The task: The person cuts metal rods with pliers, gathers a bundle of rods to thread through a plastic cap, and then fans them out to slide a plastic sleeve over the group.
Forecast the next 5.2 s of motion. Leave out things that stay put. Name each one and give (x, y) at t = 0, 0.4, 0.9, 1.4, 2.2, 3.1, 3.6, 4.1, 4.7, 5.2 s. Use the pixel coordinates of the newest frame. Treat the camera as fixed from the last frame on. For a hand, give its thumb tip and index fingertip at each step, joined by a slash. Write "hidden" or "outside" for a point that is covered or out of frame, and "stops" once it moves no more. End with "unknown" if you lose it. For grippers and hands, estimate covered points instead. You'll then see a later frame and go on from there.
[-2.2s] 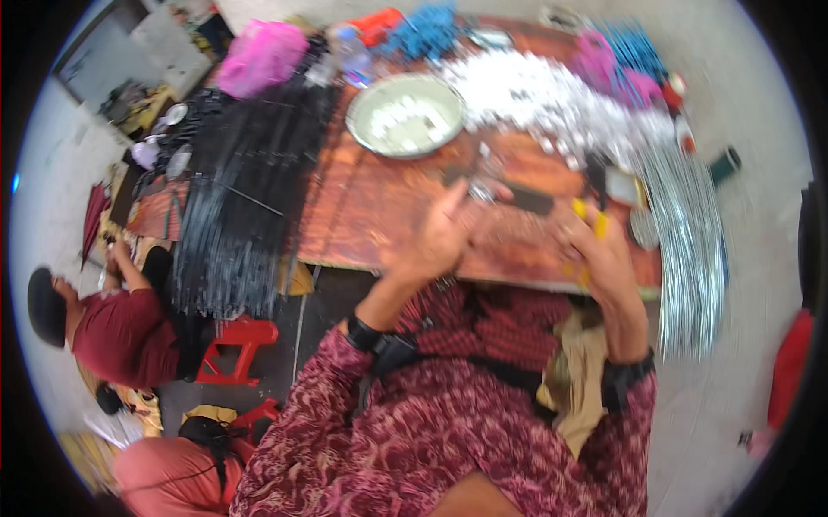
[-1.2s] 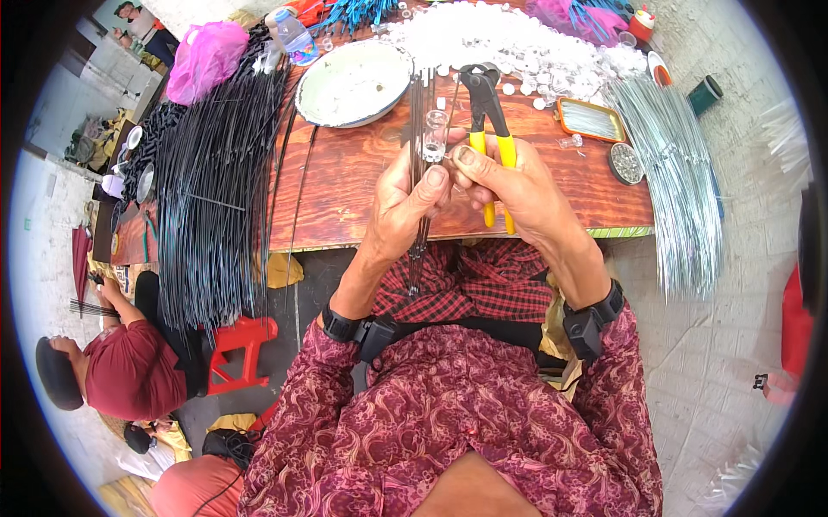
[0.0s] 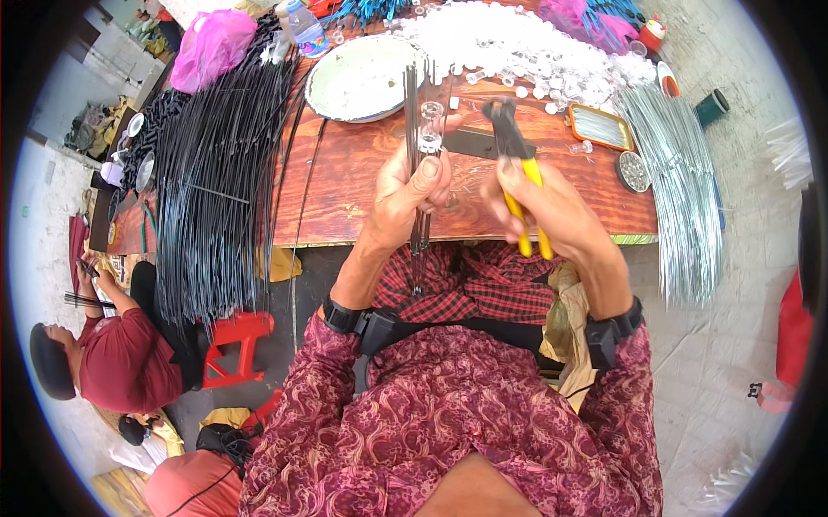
yellow-handled pliers: (516, 162) (512, 190) (515, 189) (524, 185) (505, 171) (523, 173) stops
metal rod bundle with clear plastic cap: (422, 174) (434, 175) (439, 171) (443, 168) (419, 176) (417, 185) (332, 198) (454, 305) (493, 292) hidden
left hand: (435, 156)/(453, 119) (446, 158)/(468, 143) (454, 156)/(472, 149) (461, 162)/(470, 148) (420, 141)/(449, 127) (436, 184)/(433, 158) (232, 149)/(260, 171) (455, 319)/(451, 307) (462, 311)/(486, 257) (429, 290)/(434, 275)
right hand: (497, 160)/(489, 194) (491, 202)/(514, 239) (499, 206)/(507, 226) (505, 207)/(515, 223) (493, 185)/(510, 192) (526, 189)/(538, 169) (498, 200)/(492, 196) (500, 246)/(485, 282) (532, 317)/(516, 313) (470, 235)/(472, 233)

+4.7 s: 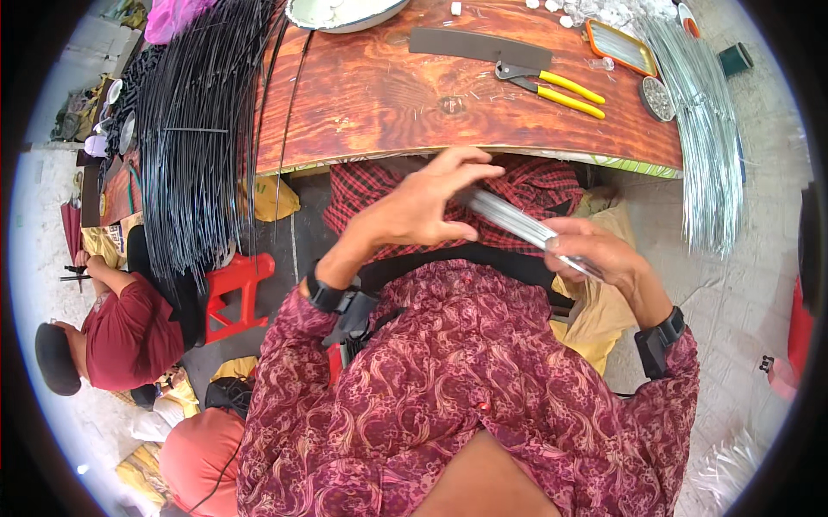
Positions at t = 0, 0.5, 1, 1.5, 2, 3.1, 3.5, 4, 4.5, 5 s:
bunch of loose silver rods: hidden hidden hidden hidden hidden hidden hidden (737, 127) (759, 99) outside
left hand: (470, 236)/(497, 173) (432, 212)/(438, 196) (442, 214)/(447, 199) (485, 218)/(499, 200) (491, 213)/(503, 196) (481, 204)/(489, 191) (481, 204)/(486, 191) (482, 203)/(489, 189) (487, 199)/(501, 187) (478, 143)/(496, 133)
right hand: (550, 244)/(531, 240) (475, 156)/(478, 154) (475, 202)/(481, 190) (604, 200)/(589, 190) (706, 127)/(717, 134) (722, 123)/(727, 126) (717, 121)/(722, 125) (734, 110)/(739, 115) unknown

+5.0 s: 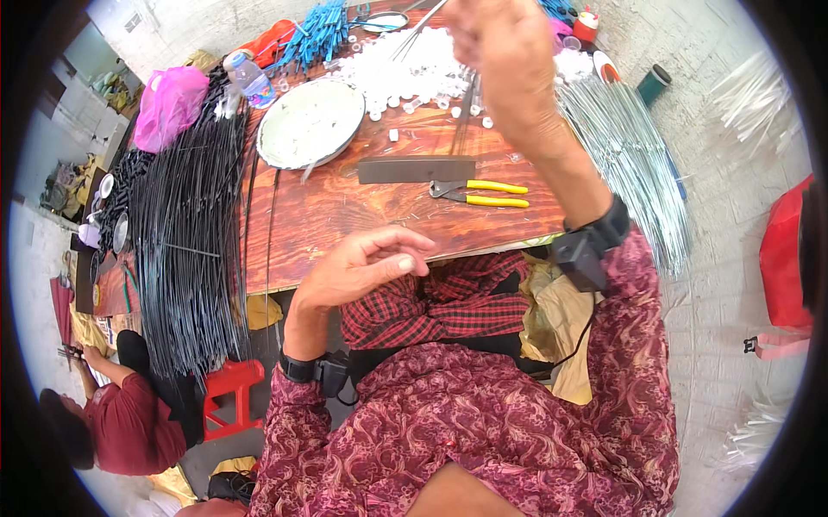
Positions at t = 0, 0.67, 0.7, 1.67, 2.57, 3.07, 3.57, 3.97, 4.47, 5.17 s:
bunch of loose silver rods: (471, 58) (412, 136) (416, 136) (408, 122) (277, 99) (379, 131) (409, 137) (417, 136) (422, 141) (426, 142)
left hand: (415, 264)/(431, 251) (392, 190)/(409, 176) (395, 186)/(410, 169) (393, 103)/(408, 103) (289, 72)/(298, 88) (372, 91)/(386, 80) (386, 96)/(396, 89) (401, 103)/(412, 101) (405, 110)/(415, 112) (407, 115)/(420, 115)
right hand: outside/(456, 18) (412, 122)/(420, 154) (416, 121)/(422, 150) (422, 116)/(425, 119) (539, 70)/(523, 83) (454, 90)/(438, 102) (419, 105)/(420, 123) (422, 107)/(429, 125) (424, 115)/(424, 129) (433, 119)/(426, 135)

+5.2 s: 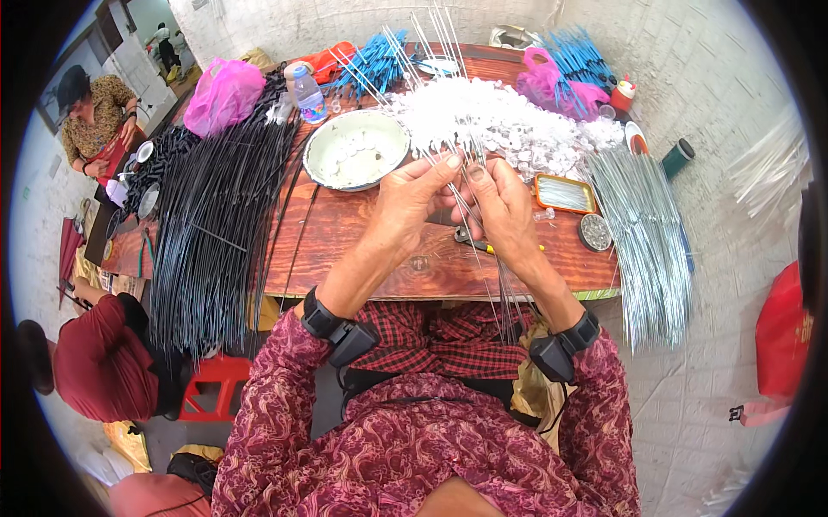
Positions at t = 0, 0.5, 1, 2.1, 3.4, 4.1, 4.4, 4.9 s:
bunch of loose silver rods: (463, 187) (460, 192) (459, 195) (452, 198) (446, 191) (446, 188) (383, 176) (452, 193)
left hand: (452, 160)/(462, 162) (449, 167)/(456, 166) (448, 169)/(456, 172) (443, 171)/(449, 170) (440, 172)/(445, 164) (438, 166)/(441, 162) (373, 155)/(379, 152) (448, 169)/(452, 166)
right hand: (474, 168)/(465, 181) (470, 171)/(459, 179) (471, 170)/(460, 186) (483, 175)/(465, 177) (522, 138)/(503, 153) (480, 184)/(481, 185) (548, 138)/(538, 144) (515, 157)/(510, 160)

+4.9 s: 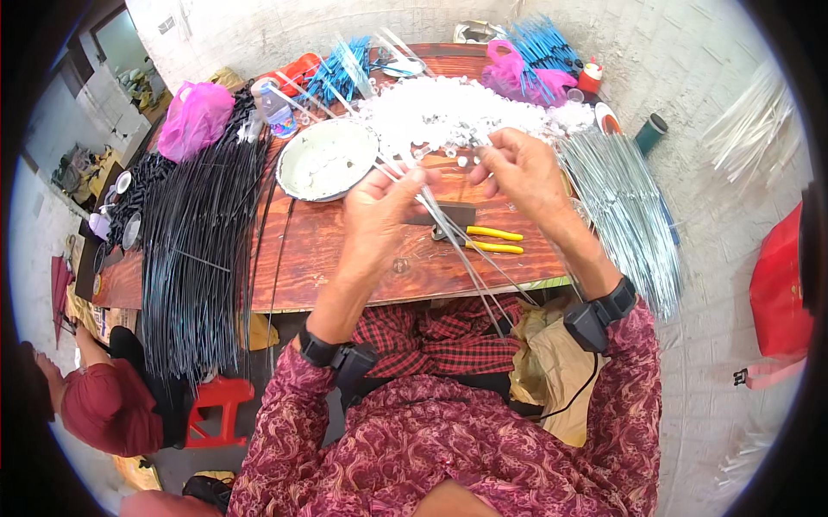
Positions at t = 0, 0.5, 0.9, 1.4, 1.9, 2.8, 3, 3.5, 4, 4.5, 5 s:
bunch of loose silver rods: (422, 194) (434, 190) (432, 193) (399, 197) (434, 199) (425, 179) (408, 176) (448, 203) (437, 222) (429, 237) (425, 236)
left hand: (414, 170)/(419, 167) (424, 170)/(425, 166) (424, 169)/(419, 168) (394, 177)/(388, 166) (426, 175)/(419, 170) (411, 179)/(417, 187) (407, 184)/(412, 204) (420, 194)/(427, 216) (431, 228)/(417, 160) (432, 223)/(432, 167) (437, 229)/(445, 176)
right hand: (481, 151)/(477, 155) (444, 181)/(440, 166) (443, 189)/(448, 180) (610, 141)/(596, 140) (598, 175)/(592, 172) (442, 196)/(442, 207) (427, 204)/(420, 212) (456, 215)/(442, 220) (449, 231)/(427, 246) (456, 239)/(429, 253) (448, 248)/(432, 256)

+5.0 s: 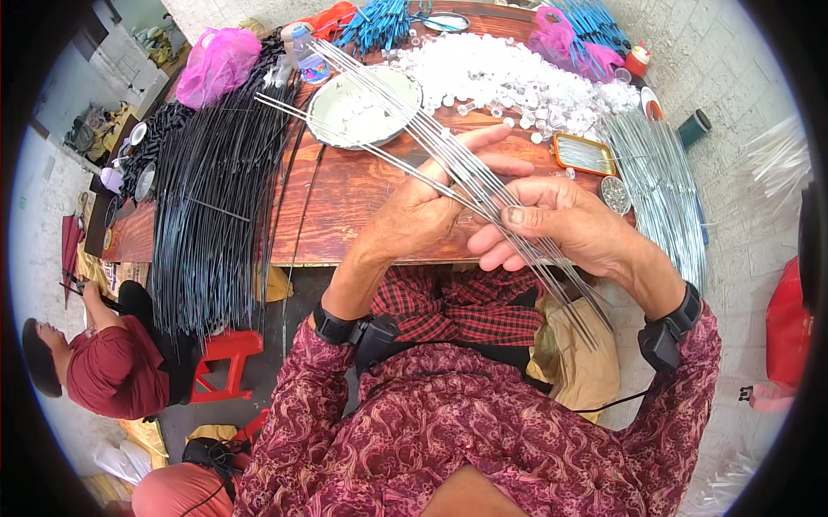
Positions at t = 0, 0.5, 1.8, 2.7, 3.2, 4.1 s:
bunch of loose silver rods: (479, 194) (491, 209) (488, 211) (528, 176) (462, 192) (454, 215)
left hand: (495, 188)/(503, 132) (510, 202)/(518, 149) (526, 225)/(538, 188) (536, 197)/(563, 155) (483, 191)/(502, 171) (460, 218)/(503, 202)
right hand: (507, 209)/(482, 217) (508, 233)/(483, 237) (510, 246)/(489, 258) (519, 199)/(502, 207) (464, 233)/(450, 238) (439, 290)/(431, 295)

